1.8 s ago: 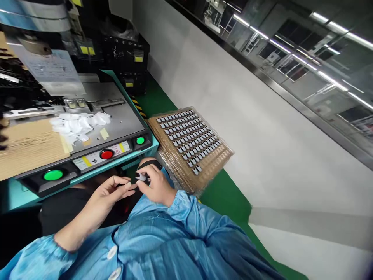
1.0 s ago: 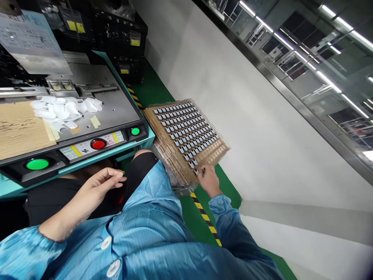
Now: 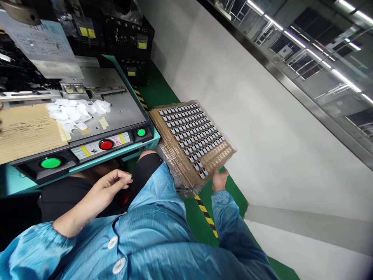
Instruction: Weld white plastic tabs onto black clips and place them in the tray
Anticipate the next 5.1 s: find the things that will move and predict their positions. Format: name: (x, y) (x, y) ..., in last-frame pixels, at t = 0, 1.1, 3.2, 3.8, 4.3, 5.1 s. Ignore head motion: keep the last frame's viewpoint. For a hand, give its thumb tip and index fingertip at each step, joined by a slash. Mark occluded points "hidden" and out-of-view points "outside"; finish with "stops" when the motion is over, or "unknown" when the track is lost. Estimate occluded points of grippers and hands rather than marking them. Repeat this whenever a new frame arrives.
clear plastic tray: (193, 140) (199, 141) (204, 125) (183, 90) stops
white plastic tab: hidden hidden hidden (66, 109) (84, 98) (70, 83)
white plastic tab: hidden hidden hidden (104, 107) (108, 100) (84, 83)
left hand: (131, 177)/(130, 178) (185, 148)/(175, 149) (162, 149)/(158, 146) (68, 117)/(70, 110) (82, 107)/(93, 108) (70, 87)/(73, 88)

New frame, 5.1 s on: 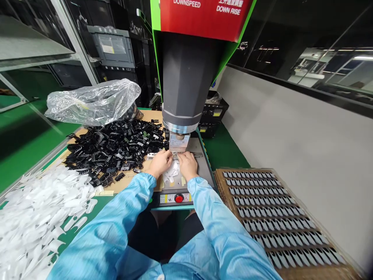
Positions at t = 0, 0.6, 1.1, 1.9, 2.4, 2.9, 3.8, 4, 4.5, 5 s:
black plastic clip: hidden hidden hidden (132, 178) (164, 156) (173, 156) stops
black plastic clip: hidden hidden (135, 168) (143, 172) (178, 155) stops
left hand: (171, 157)/(172, 157) (174, 165)/(175, 159) (121, 175)/(122, 172) (131, 181)/(133, 178) (165, 159)/(165, 156) (174, 160)/(173, 154) (147, 198)/(152, 178) (150, 198)/(153, 178) (161, 171)/(159, 158) (175, 159)/(173, 147)
right hand: (179, 158)/(177, 154) (180, 163)/(175, 155) (138, 170)/(139, 166) (142, 175)/(145, 171) (179, 158)/(178, 154) (179, 160)/(179, 152) (210, 197)/(205, 180) (209, 194)/(205, 180) (191, 170)/(194, 157) (179, 157)/(183, 150)

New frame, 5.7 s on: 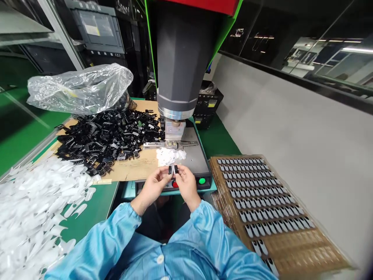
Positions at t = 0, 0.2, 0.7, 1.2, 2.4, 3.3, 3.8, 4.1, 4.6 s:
white plastic tab: (173, 170) (173, 176) (174, 182) (170, 185) (171, 189) (227, 222) (268, 259) hidden hidden
white plastic tab: (175, 170) (175, 176) (176, 182) (178, 184) (180, 188) (233, 228) (263, 251) (281, 265) (282, 273)
black plastic clip: (170, 170) (170, 177) (171, 181) (170, 180) (171, 185) (226, 220) (267, 254) hidden hidden
black plastic clip: (176, 169) (176, 176) (177, 180) (178, 180) (180, 184) (236, 229) (269, 251) (288, 263) (284, 271)
left hand: (172, 175)/(170, 167) (172, 182)/(170, 174) (174, 188)/(172, 179) (171, 184)/(169, 179) (170, 186)/(173, 180) (183, 217)/(183, 210) stops
right hand: (174, 173)/(175, 165) (174, 180)/(176, 171) (175, 185)/(177, 175) (179, 181)/(180, 174) (181, 186)/(179, 178) (229, 229)/(229, 220) (270, 256)/(272, 251) (284, 268)/(285, 259) (283, 277)/(281, 263)

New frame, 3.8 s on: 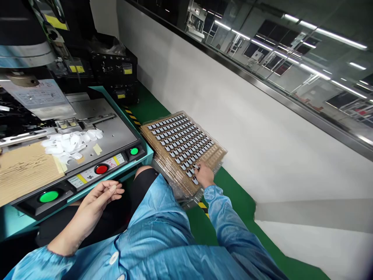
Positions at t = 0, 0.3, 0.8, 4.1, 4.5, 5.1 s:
white plastic tab: (192, 168) (202, 169) (203, 173) hidden hidden hidden
black plastic clip: (194, 166) (204, 166) (204, 171) hidden hidden hidden
right hand: (197, 169)/(197, 166) (203, 169)/(203, 165) (204, 174)/(202, 168) unknown

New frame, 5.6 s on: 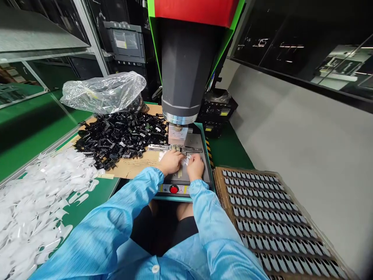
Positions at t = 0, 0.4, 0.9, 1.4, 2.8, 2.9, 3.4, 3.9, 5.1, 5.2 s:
white plastic tab: (182, 158) (183, 155) (183, 157) (185, 157) (174, 148) stops
white plastic tab: (188, 160) (189, 160) (187, 159) (188, 159) (179, 148) stops
left hand: (180, 161)/(185, 159) (183, 160)/(184, 162) (182, 160)/(182, 161) (184, 159)/(184, 160) (172, 151)/(177, 151) (173, 153)/(178, 150) (165, 158)/(169, 152) (155, 174)/(157, 168) (137, 160)/(136, 153) (137, 160)/(137, 153)
right hand: (192, 158)/(191, 158) (194, 160)/(190, 158) (189, 160)/(190, 156) (187, 161)/(189, 158) (179, 151)/(176, 148) (178, 153)/(175, 147) (186, 161)/(185, 151) (202, 183)/(201, 176) (152, 163)/(150, 156) (144, 159)/(143, 152)

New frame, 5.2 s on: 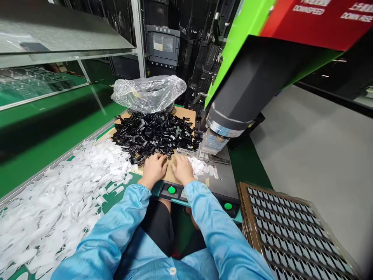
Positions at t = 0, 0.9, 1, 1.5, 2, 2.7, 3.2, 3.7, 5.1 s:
black plastic clip: (167, 157) (170, 163) (172, 160) (196, 155) (206, 157) stops
black plastic clip: hidden (200, 162) (211, 162) (210, 157) stops
left hand: (167, 163)/(167, 157) (169, 166)/(172, 161) (169, 168)/(173, 163) (194, 158)/(191, 157) (204, 161)/(203, 157) (171, 190)/(178, 172) (171, 189)/(178, 172) (171, 189)/(178, 172) (203, 159)/(205, 155)
right hand: (173, 164)/(172, 156) (202, 167)/(199, 161) (211, 167)/(209, 161) (208, 160)/(206, 156) (210, 164)/(207, 156) (232, 209)/(230, 192) (231, 208)/(230, 191) (231, 208)/(229, 191) (206, 158)/(206, 158)

